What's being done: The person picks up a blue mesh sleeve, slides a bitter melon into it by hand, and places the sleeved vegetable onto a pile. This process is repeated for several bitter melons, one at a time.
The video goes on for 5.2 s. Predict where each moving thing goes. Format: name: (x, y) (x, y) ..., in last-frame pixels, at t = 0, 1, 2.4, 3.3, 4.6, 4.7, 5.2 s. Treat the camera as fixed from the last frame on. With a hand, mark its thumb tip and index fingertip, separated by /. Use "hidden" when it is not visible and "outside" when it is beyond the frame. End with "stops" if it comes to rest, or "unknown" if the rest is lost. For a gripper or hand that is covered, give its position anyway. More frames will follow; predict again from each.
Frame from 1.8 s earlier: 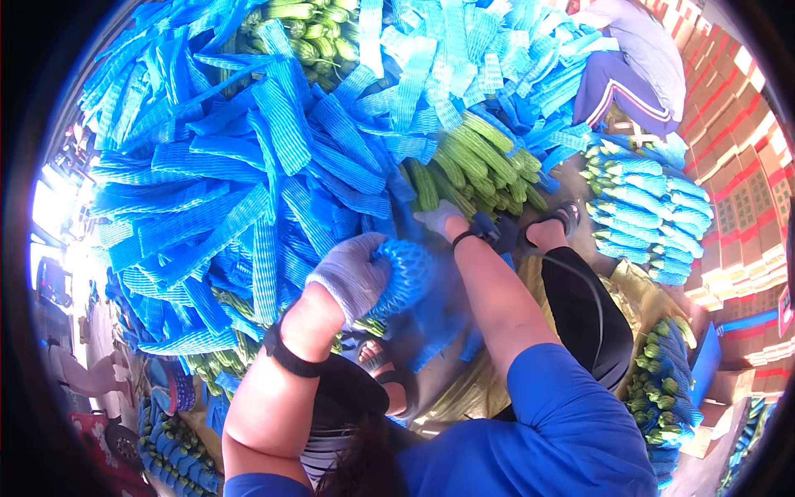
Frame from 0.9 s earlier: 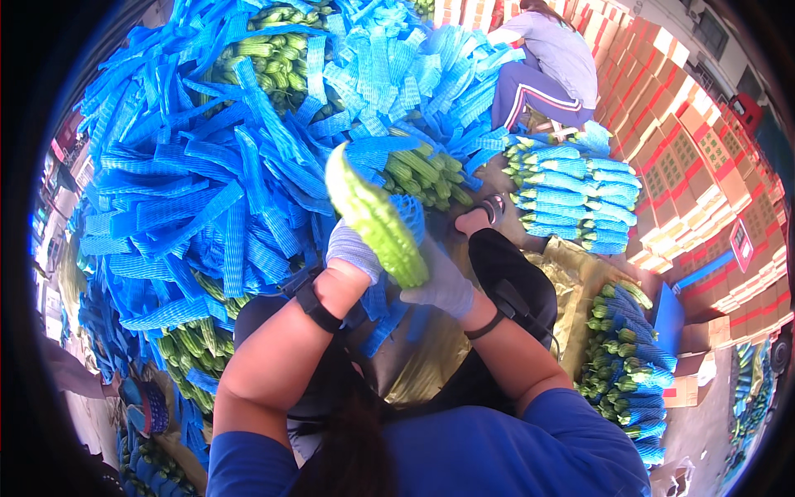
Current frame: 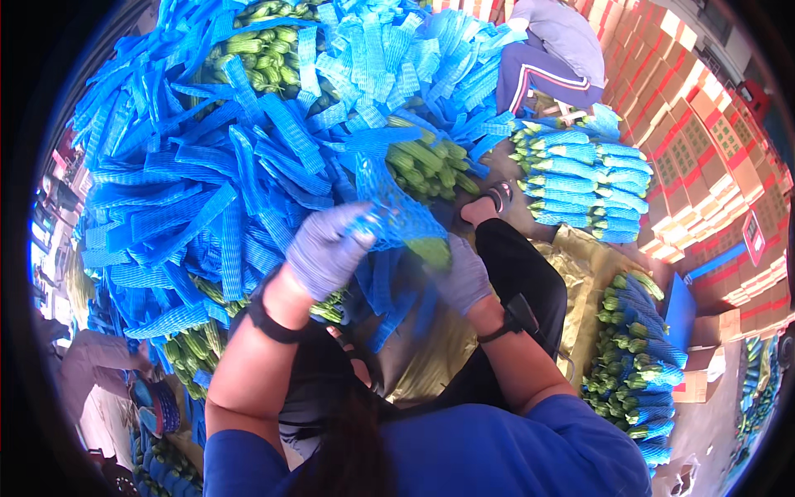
green bitter melon: (400, 214) (385, 202) (699, 343) hidden hidden hidden hidden
blue foam mesh sleeve: (390, 209) (387, 206) (703, 342) hidden hidden hidden hidden
blue foam mesh sleeve: hidden hidden hidden (438, 294) (376, 256) (384, 254) (365, 250)
left hand: (380, 234)/(384, 211) (396, 192)/(403, 183) (529, 222)/(533, 186) (346, 150)/(355, 144) (377, 240)/(373, 239) (377, 238)/(375, 235) (365, 233)/(361, 235)
right hand: (428, 265)/(441, 239) (394, 269)/(397, 229) (647, 348)/(647, 344) (417, 253)/(414, 261) (376, 237)/(384, 234) (386, 234)/(394, 234) (373, 231)/(374, 222)

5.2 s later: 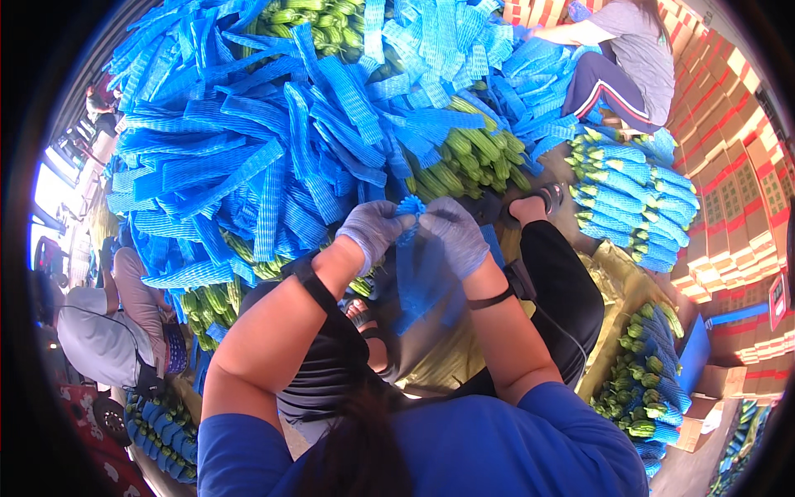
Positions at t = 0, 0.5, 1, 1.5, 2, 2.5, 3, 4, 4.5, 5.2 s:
blue foam mesh sleeve: (410, 236) (394, 223) (397, 249) (374, 229) (353, 188) (410, 161) (469, 196) (475, 185) (511, 173) (486, 156)
green bitter melon: hidden hidden hidden hidden (400, 214) (573, 232) (464, 225) (480, 198) (490, 229) (486, 185)
left hand: (413, 219)/(408, 220) (360, 184)/(371, 194) (380, 227)/(389, 216) (348, 208)/(363, 191) (333, 166)/(336, 153) (379, 141)/(378, 127) (434, 177)/(437, 182) (476, 225)/(500, 189) (508, 240)/(484, 159) (465, 195)/(482, 151)
right hand: (422, 219)/(425, 209) (416, 233)/(419, 222) (436, 176)/(428, 178) (362, 183)/(389, 188) (392, 198)/(390, 203) (550, 296)/(549, 233) (478, 290)/(484, 252) (482, 265)/(507, 233) (504, 212)/(503, 195) (473, 289)/(501, 256)

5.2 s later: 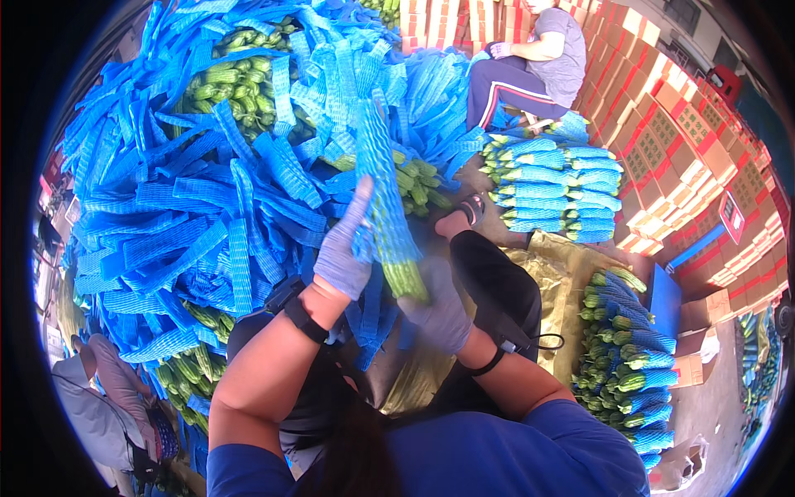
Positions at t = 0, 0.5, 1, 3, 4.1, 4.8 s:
blue foam mesh sleeve: (383, 186) (498, 207) (670, 373) hidden hidden hidden
green bitter melon: (389, 211) (498, 218) (664, 371) hidden hidden hidden
left hand: (373, 224)/(380, 184) (420, 300)/(444, 237) (401, 275)/(423, 240) (523, 353)/(530, 347) (392, 266)/(382, 261) (415, 274)/(411, 270)
right hand: (400, 302)/(419, 269) (502, 279)/(494, 257) (655, 369)/(649, 366) (532, 144)/(513, 148) (359, 332)/(355, 314) (383, 365)/(367, 360)

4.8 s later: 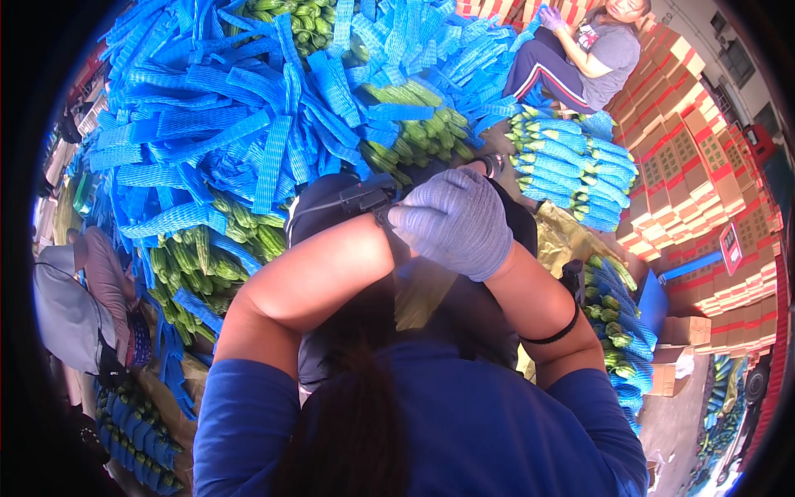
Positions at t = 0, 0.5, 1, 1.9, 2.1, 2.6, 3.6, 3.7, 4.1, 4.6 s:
left hand: (442, 182)/(437, 180) (438, 187)/(434, 181) (440, 191)/(435, 184) (445, 162)/(440, 149) (448, 114)/(439, 101) (402, 55)/(410, 47) (488, 188)/(489, 185) (467, 112)/(469, 109) (524, 116)/(530, 120) (538, 231)/(534, 212)
right hand: (410, 230)/(400, 217) (416, 231)/(410, 219) (413, 235)/(408, 226) (405, 255)/(420, 215) (385, 231)/(405, 203) (387, 275)/(386, 255) (352, 284)/(350, 290) (371, 290)/(367, 282) (429, 188)/(428, 181) (487, 214)/(487, 207)

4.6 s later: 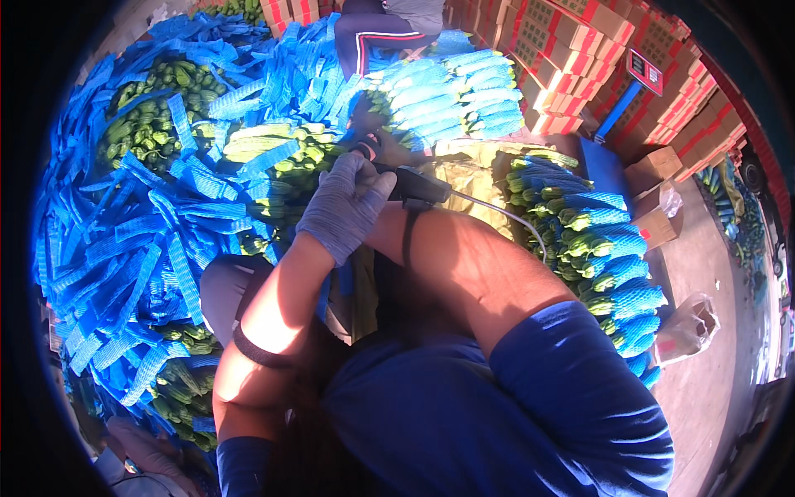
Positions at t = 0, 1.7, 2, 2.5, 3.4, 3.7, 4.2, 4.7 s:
blue foam mesh sleeve: hidden (269, 250) (281, 230) (202, 213) (188, 155) (184, 183) (156, 160) (168, 150)
green bitter melon: hidden hidden hidden hidden hidden hidden (289, 191) (259, 170)
left hand: (394, 190)/(385, 174) (255, 248)/(254, 228) (267, 259)/(270, 247) (222, 240)/(231, 225) (256, 226)/(255, 217) (202, 233)/(199, 214) (196, 201)/(185, 204) (249, 175)/(247, 175)
right hand: (374, 196)/(373, 190) (296, 252)/(297, 232) (305, 223)/(307, 218) (219, 196)/(220, 207) (286, 221)/(281, 218) (287, 189)/(292, 173) (299, 211)/(297, 209) (276, 209)/(273, 163)

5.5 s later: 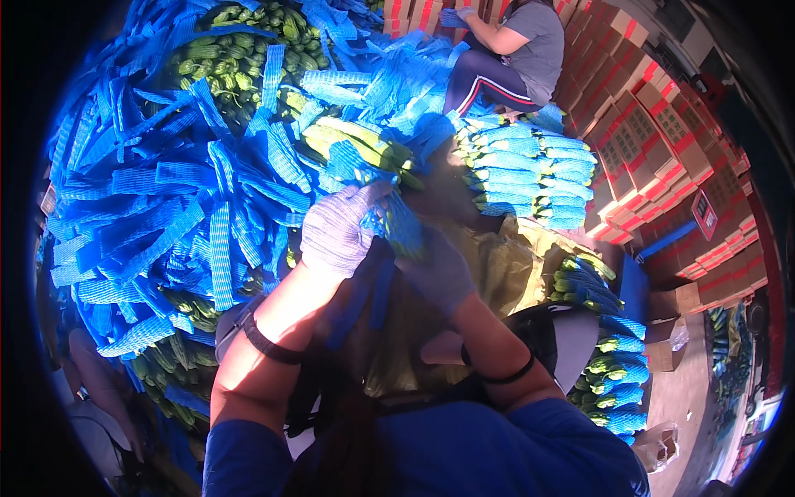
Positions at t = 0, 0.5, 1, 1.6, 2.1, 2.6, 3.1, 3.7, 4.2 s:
blue foam mesh sleeve: (379, 205) (340, 208) (441, 195) (452, 222) (467, 200) (590, 231) (643, 376) hidden hidden
green bitter melon: (385, 211) (377, 217) (413, 227) (405, 247) (400, 188) (527, 205) (634, 372) hidden hidden
left hand: (377, 207)/(387, 179) (330, 193)/(325, 174) (421, 219)/(414, 181) (386, 188)/(419, 182) (386, 207)/(374, 156) (390, 236)/(405, 191) (371, 188)/(384, 157) (322, 190)/(328, 173) (350, 262)/(350, 245)
right hand: (399, 261)/(417, 229) (400, 261)/(420, 229) (409, 242)/(407, 227) (421, 250)/(419, 231) (388, 269)/(426, 200) (554, 233)/(547, 204) (627, 370)/(642, 382) (627, 247)/(654, 224) (406, 273)/(416, 260)

